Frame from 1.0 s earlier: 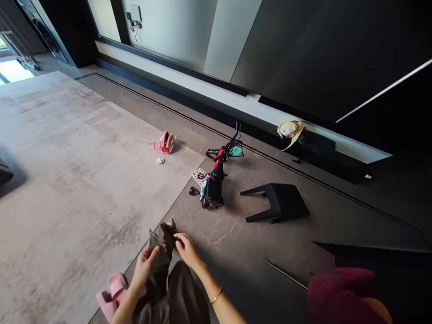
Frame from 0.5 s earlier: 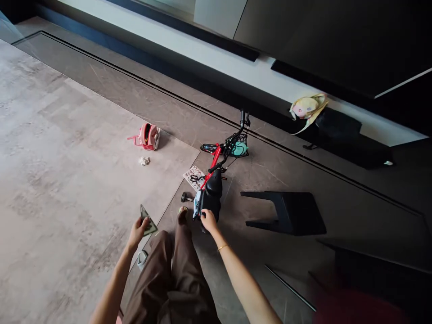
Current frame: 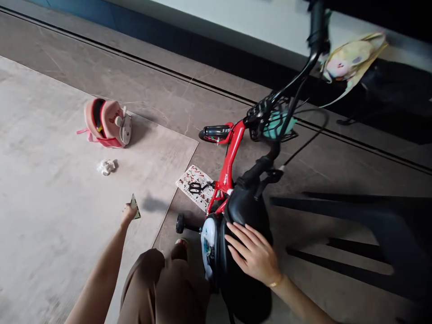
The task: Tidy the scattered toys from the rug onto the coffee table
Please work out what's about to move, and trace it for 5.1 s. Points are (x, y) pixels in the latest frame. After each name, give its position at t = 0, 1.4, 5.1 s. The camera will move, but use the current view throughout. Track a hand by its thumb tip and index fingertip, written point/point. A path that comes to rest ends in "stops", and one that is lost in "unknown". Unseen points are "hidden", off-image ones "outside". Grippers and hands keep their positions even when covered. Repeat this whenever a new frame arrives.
green triangular tile: hidden (131, 210) (117, 187)
white patterned card: (196, 186) (183, 198) hidden
right hand: (231, 247)/(221, 236) (237, 248)/(229, 238) (114, 163)/(111, 160)

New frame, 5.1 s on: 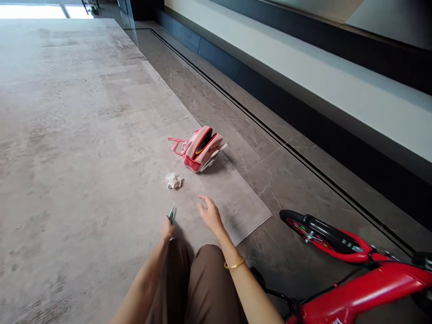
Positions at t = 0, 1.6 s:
small pink backpack: (203, 149) (210, 225)
right hand: (199, 205)/(196, 197) (225, 209)/(230, 218)

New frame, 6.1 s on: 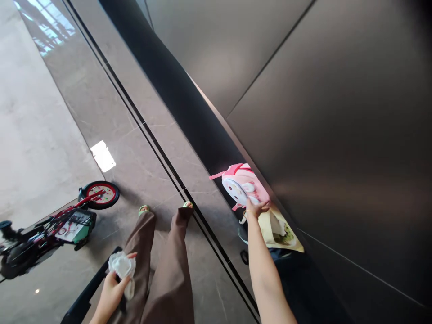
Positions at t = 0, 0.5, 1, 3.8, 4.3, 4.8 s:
crumpled white cloth: (121, 265) (95, 235) (104, 214) hidden outside outside
left hand: (135, 270)/(134, 261) (104, 238)/(110, 229) (109, 209)/(113, 201) outside unknown

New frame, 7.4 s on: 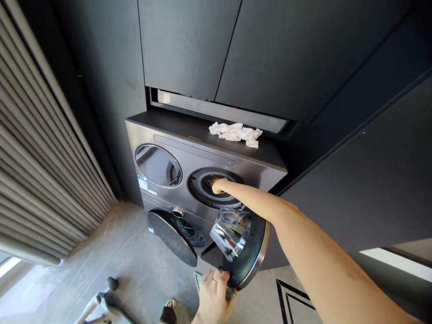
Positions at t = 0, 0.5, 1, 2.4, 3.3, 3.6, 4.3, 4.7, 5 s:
green triangular tile: (200, 281) (175, 214) (268, 272) hidden hidden hidden hidden hidden hidden
small round washer door: (240, 245) (220, 192) (222, 198) hidden hidden hidden hidden hidden hidden
left hand: (230, 283)/(229, 274) (187, 193)/(175, 191) (224, 220)/(221, 228) unknown

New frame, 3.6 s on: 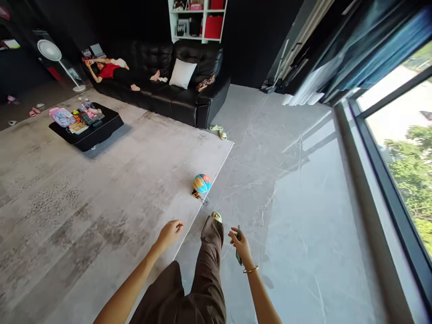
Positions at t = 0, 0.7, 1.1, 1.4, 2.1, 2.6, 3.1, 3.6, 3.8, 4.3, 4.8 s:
green triangular tile: (239, 247) (207, 188) (202, 191) (201, 191) (196, 191) stops
black and yellow string net: (196, 194) (196, 194) (196, 195) (194, 198) (183, 199) (185, 200) (189, 199) (192, 197) stops
left hand: (181, 227)/(184, 227) (199, 194)/(200, 194) (197, 192)/(197, 194) (192, 189)/(192, 191) (185, 201)/(184, 200) (187, 196)/(187, 197) (183, 192)/(182, 193) (186, 194)/(185, 193) (189, 198)/(188, 197) (191, 195)/(192, 195) (187, 189)/(188, 191)
right hand: (229, 231)/(230, 230) (207, 193)/(206, 194) (199, 197)/(198, 194) (198, 196)/(198, 196) (190, 197)/(189, 198) (189, 199)/(188, 197) (195, 195)/(195, 197) (201, 195)/(201, 195) (202, 198)/(202, 197) (195, 196)/(194, 196) (202, 188)/(202, 189)

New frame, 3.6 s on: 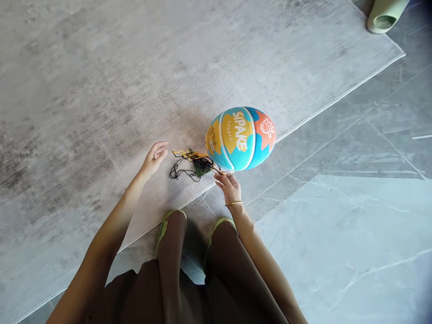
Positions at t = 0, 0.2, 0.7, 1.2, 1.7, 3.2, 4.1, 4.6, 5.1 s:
black and yellow string net: (193, 162) (196, 164) (196, 163) (199, 171) (215, 183) (206, 168) (200, 179) (189, 181) (188, 177)
left hand: (166, 151)/(167, 147) (178, 164)/(177, 160) (187, 161)/(190, 161) (168, 135)/(175, 145) (220, 185)/(221, 174) (133, 157)/(130, 148) (166, 169)/(165, 170) (176, 187)/(176, 187) (175, 173)/(176, 173)
right hand: (222, 174)/(222, 174) (219, 183)/(219, 179) (199, 166)/(197, 166) (248, 159)/(240, 161) (221, 179)/(213, 180) (274, 174)/(267, 174) (241, 192)/(239, 190) (187, 189)/(187, 186) (195, 179)/(194, 181)

